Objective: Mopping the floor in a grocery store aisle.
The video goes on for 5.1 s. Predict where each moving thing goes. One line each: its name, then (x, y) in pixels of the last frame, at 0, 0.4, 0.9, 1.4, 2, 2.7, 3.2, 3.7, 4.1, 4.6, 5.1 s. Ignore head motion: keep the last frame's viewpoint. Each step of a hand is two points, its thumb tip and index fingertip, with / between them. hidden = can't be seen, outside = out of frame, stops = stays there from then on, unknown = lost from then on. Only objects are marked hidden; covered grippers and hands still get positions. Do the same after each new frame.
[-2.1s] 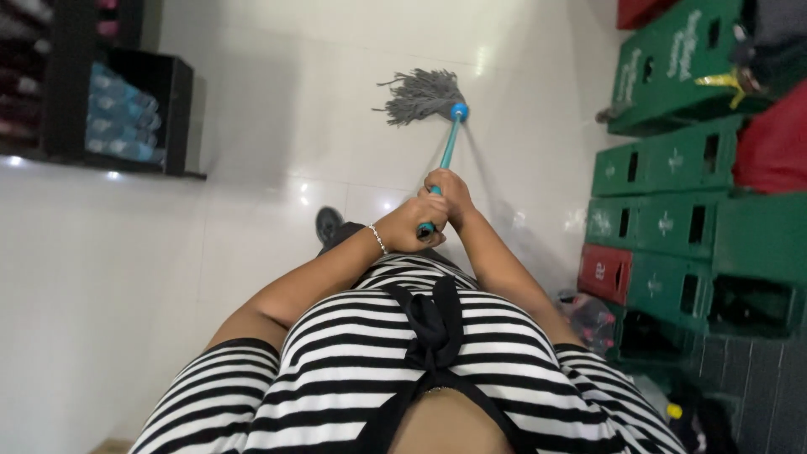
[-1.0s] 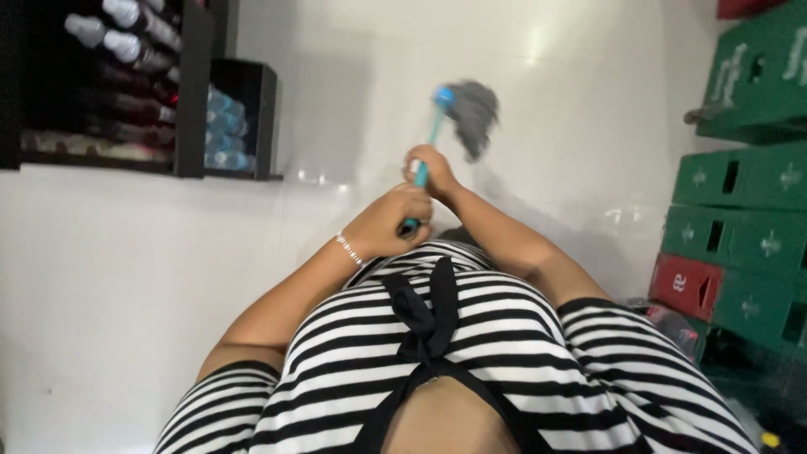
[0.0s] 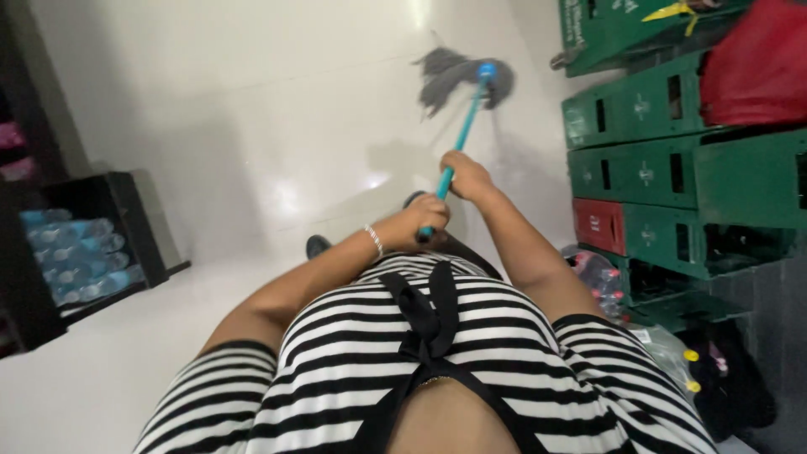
string mop with teal handle: (467, 124) (510, 123) (391, 206) (340, 238) (458, 44) (455, 8) outside outside outside outside outside
left hand: (442, 243)/(432, 236) (447, 223)/(444, 217) (319, 311)/(315, 306) (327, 360)/(326, 354) (434, 154)/(428, 142) (399, 86)/(418, 90) (415, 13)/(416, 12) (364, 33)/(364, 39) (377, 15)/(375, 16) outside outside
right hand: (444, 182)/(443, 170) (459, 185)/(458, 165) (344, 226)/(349, 224) (321, 273)/(324, 268) (457, 191)/(455, 192) (430, 94)/(412, 102) (428, 63)/(416, 67) (367, 11)/outside (362, 34)/(358, 24) outside outside

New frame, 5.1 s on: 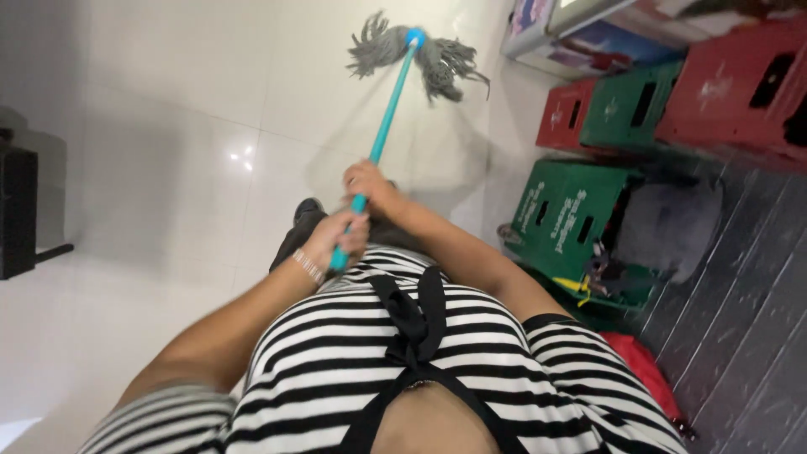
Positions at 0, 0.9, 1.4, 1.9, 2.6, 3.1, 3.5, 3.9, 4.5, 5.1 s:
string mop with teal handle: (388, 115) (332, 155) (328, 25) (163, 119) outside outside outside outside outside outside
left hand: (363, 216)/(353, 224) (288, 285)/(295, 286) (327, 76)/(325, 84) (111, 239)/(109, 248) (163, 123)/(156, 136) outside/(283, 1) (154, 36)/(163, 42) (211, 21)/(200, 35) outside/(118, 14) outside
right hand: (347, 207)/(349, 199) (318, 247)/(295, 242) (313, 118)/(311, 63) (139, 235)/(149, 227) (145, 131)/(144, 108) outside (187, 45)/(178, 34) (199, 14)/(197, 3) (134, 10)/outside (39, 38)/(30, 31)

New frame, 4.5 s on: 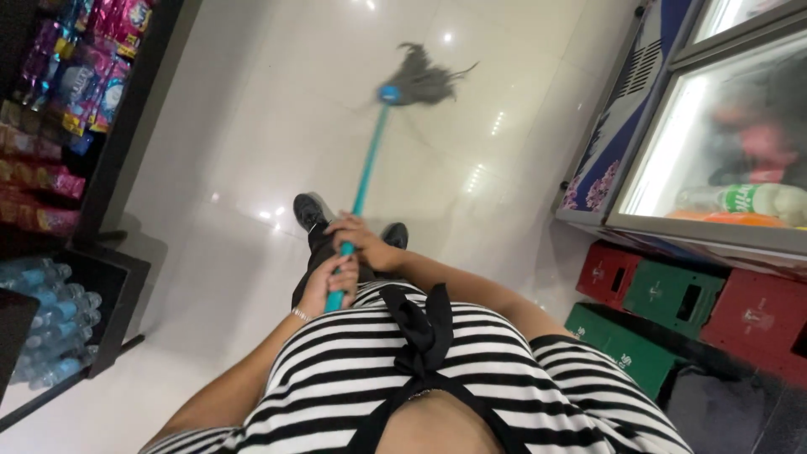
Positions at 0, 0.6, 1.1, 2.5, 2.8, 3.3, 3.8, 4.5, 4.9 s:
string mop with teal handle: (369, 164) (192, 170) (293, 96) (228, 66) outside outside (253, 59) (271, 58) outside
left hand: (348, 252)/(345, 263) (255, 220)/(263, 232) (270, 167)/(274, 182) (216, 158)/(227, 171) (278, 105)/(281, 115) outside (232, 101)/(226, 104) (247, 108)/(260, 114) (276, 69)/(276, 75)
right hand: (346, 249)/(338, 238) (254, 241)/(247, 234) (285, 180)/(280, 170) (224, 169)/(232, 164) (276, 111)/(256, 87) outside (248, 115)/(255, 107) (263, 126)/(271, 120) (282, 72)/(287, 66)

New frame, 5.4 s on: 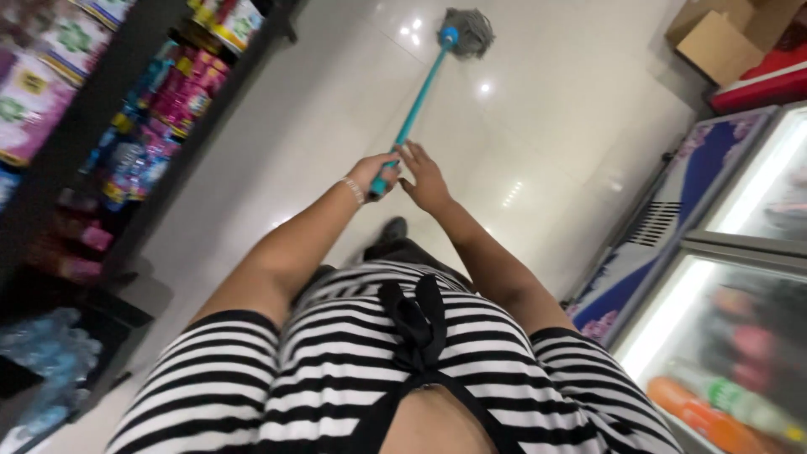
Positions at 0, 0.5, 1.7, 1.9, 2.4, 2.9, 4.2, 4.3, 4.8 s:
string mop with teal handle: (421, 96) (402, 135) outside outside outside outside outside outside outside
left hand: (395, 154)/(396, 161) (342, 209)/(337, 222) (306, 25)/(312, 30) (344, 30)/(345, 36) (415, 13)/(409, 18) outside outside (410, 1)/(404, 2) (463, 20)/(462, 29)
right hand: (400, 183)/(396, 145) (352, 222)/(335, 209) (354, 52)/outside (357, 56)/(349, 20) (408, 14)/outside outside (431, 3)/outside (401, 28)/(406, 23) (449, 33)/(454, 27)

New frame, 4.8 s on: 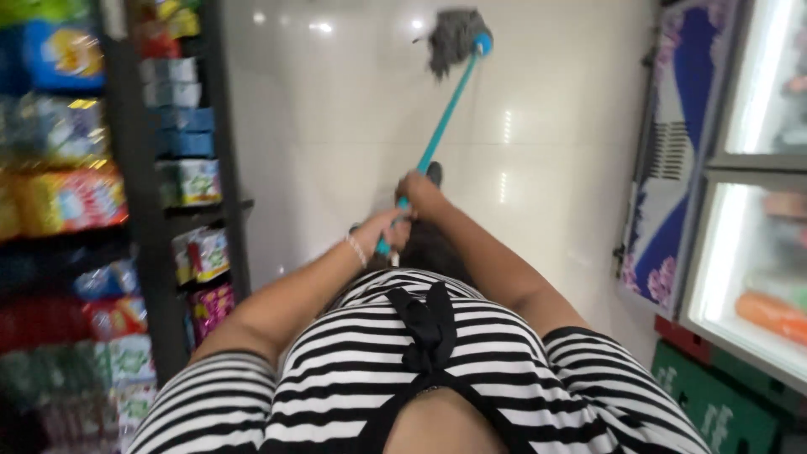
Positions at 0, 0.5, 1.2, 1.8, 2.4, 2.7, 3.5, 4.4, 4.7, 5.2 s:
string mop with teal handle: (445, 117) (570, 95) (549, 215) (491, 74) (469, 218) (531, 227) (495, 238) (500, 265) (525, 267) (496, 217)
left hand: (407, 209)/(411, 216) (495, 142)/(492, 167) (460, 204)/(441, 209) (405, 121)/(398, 144) (370, 210)/(357, 226) (455, 213)/(443, 229) (402, 219)/(391, 226) (415, 249)/(399, 253) (457, 252)/(451, 255) (412, 223)/(403, 233)
right hand: (399, 212)/(399, 201) (499, 150)/(499, 150) (454, 203)/(455, 198) (400, 128)/(402, 126) (366, 216)/(373, 216) (441, 231)/(456, 216) (392, 229)/(402, 223) (402, 242)/(412, 238) (449, 244)/(457, 248) (401, 215)/(409, 215)

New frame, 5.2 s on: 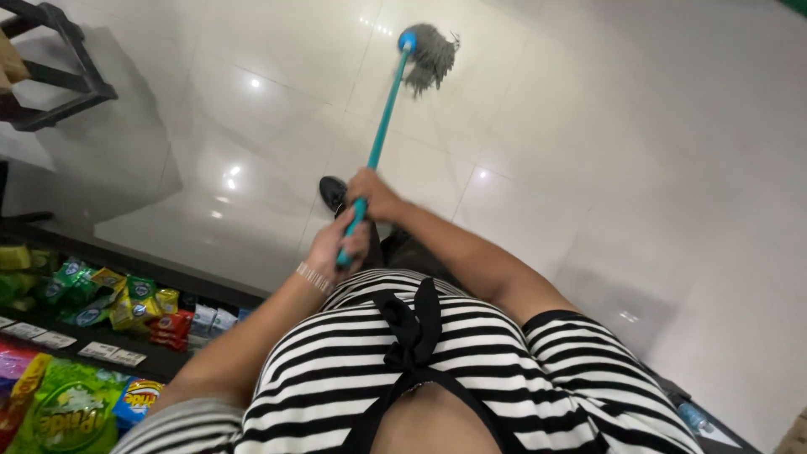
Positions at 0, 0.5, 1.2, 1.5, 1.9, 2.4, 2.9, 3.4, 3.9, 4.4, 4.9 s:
string mop with teal handle: (385, 121) (374, 84) (205, 85) (111, 58) outside outside outside outside outside outside outside
left hand: (352, 210)/(358, 223) (338, 172)/(342, 181) (231, 198)/(238, 193) (191, 131)/(193, 129) (181, 17)/(186, 23) outside outside outside outside outside outside
right hand: (351, 211)/(354, 204) (345, 161)/(352, 157) (233, 185)/(236, 172) (204, 133)/(189, 128) (180, 43)/(166, 42) outside outside outside outside outside outside

